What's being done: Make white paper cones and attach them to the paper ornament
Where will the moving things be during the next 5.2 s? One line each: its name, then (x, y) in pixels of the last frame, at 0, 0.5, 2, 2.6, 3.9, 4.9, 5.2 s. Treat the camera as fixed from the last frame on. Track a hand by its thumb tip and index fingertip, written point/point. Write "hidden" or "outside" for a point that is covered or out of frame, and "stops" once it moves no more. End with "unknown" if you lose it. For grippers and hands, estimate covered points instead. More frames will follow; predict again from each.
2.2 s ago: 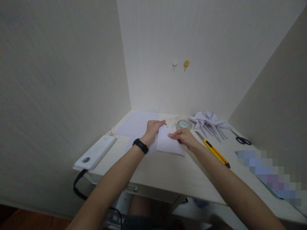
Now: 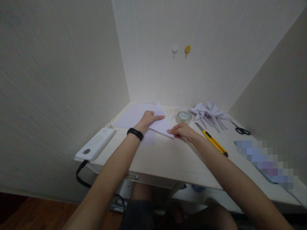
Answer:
white square paper sheet: (162, 124) (163, 120) (161, 118) (166, 118) (159, 120) (175, 148) (175, 148)
left hand: (165, 117)/(162, 118) (165, 120)/(163, 118) (163, 118)/(160, 116) (168, 120)/(166, 118) (160, 113)/(158, 112) (171, 141)/(171, 142) (172, 140)/(171, 141)

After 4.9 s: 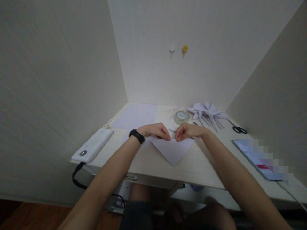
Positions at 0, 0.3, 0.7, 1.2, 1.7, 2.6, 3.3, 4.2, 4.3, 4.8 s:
white square paper sheet: (173, 148) (174, 148) (182, 142) (175, 145) (165, 142) (174, 122) (173, 118) (165, 115) (165, 115) (164, 118)
left hand: (170, 141)/(169, 142) (170, 140)/(170, 141) (163, 134)/(162, 135) (170, 137)/(169, 137) (163, 135)/(163, 134) (174, 129)/(171, 112) (175, 130)/(171, 112) (161, 114)/(161, 110) (160, 114)/(160, 110) (158, 115)/(159, 111)
right hand: (177, 142)/(177, 142) (176, 140)/(177, 142) (184, 135)/(185, 136) (178, 138)/(177, 139) (185, 137)/(184, 138) (175, 115)/(174, 119) (177, 111)/(172, 118) (175, 119)/(176, 115) (177, 119)/(177, 115) (180, 120)/(179, 115)

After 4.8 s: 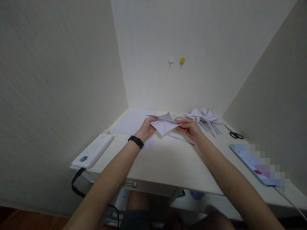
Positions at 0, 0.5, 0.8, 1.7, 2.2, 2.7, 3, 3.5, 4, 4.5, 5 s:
white square paper sheet: (164, 124) (173, 114) (170, 116) (169, 118) (181, 120) (174, 122) (178, 129) (183, 154) stops
yellow utility knife: (211, 147) (211, 147) (211, 147) (211, 147) (211, 147) (211, 147) (210, 146) (212, 147) (212, 161) (212, 166) (214, 166)
left hand: (158, 121)/(159, 117) (160, 115)/(165, 117) (168, 122)/(165, 123) (160, 116)/(157, 120) (164, 115)/(169, 127) (175, 123)/(172, 129) (178, 130)/(174, 135) (181, 157)/(172, 164) (182, 161)/(184, 147) (179, 158)/(179, 146) (184, 161)/(185, 150)
right hand: (179, 126)/(178, 121) (178, 122)/(179, 124) (172, 128)/(174, 127) (172, 131)/(174, 128) (183, 135)/(186, 132) (186, 141)/(188, 138) (208, 144)/(209, 139) (211, 147)/(210, 144) (217, 164)/(208, 156) (219, 166)/(207, 159) (200, 164)/(196, 156)

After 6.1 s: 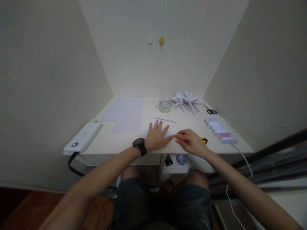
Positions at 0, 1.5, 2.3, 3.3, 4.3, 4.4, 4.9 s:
white square paper sheet: (162, 133) hidden hidden (158, 132) (157, 130) stops
yellow utility knife: (188, 137) (186, 137) (187, 135) (200, 134) (188, 135) (189, 133) (184, 135)
right hand: (178, 140)/(173, 137) (180, 139)/(175, 136) (182, 138)/(177, 136) (191, 133)/(188, 131) (179, 131)/(176, 129) (180, 129)/(179, 129) (175, 133)/(173, 132)

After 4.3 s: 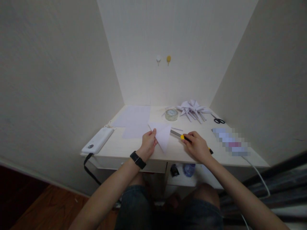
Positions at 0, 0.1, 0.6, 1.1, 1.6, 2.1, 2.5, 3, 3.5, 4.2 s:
white square paper sheet: (163, 136) (163, 136) (164, 134) (171, 139) stops
yellow utility knife: (193, 142) (194, 140) (189, 142) (186, 140) (190, 143) (189, 143) (190, 143) (190, 143) (189, 142) (188, 140)
right hand: (184, 139)/(182, 136) (186, 137)/(185, 136) (181, 140)/(179, 139) (180, 141)/(178, 139) (184, 144)/(181, 141) (180, 143)/(181, 142) (176, 141)/(181, 143) (178, 142)/(181, 143) (178, 144)/(181, 143) (181, 141)/(179, 142)

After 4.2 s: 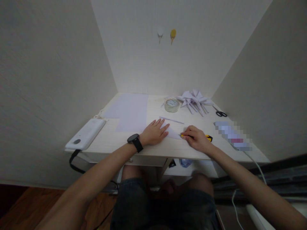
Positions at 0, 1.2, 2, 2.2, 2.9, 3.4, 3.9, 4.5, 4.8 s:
white square paper sheet: (170, 133) (168, 134) (168, 131) (172, 131) (171, 122) (170, 121) (171, 124) (173, 131) (171, 137)
yellow utility knife: (193, 137) (213, 142) (232, 157) stops
left hand: (167, 133)/(169, 125) (167, 140)/(166, 128) (159, 139)/(160, 139) (161, 134)/(166, 132) (176, 128)/(161, 113) (176, 118)/(162, 107) (171, 116)/(162, 105) (162, 128)/(164, 123) (158, 134)/(162, 130)
right hand: (183, 136)/(179, 136) (196, 137)/(194, 135) (189, 132)/(184, 130) (180, 124)/(177, 124) (176, 121)/(179, 128) (176, 125)/(173, 126) (175, 121)/(180, 129) (186, 124)/(187, 120) (187, 141)/(182, 133)

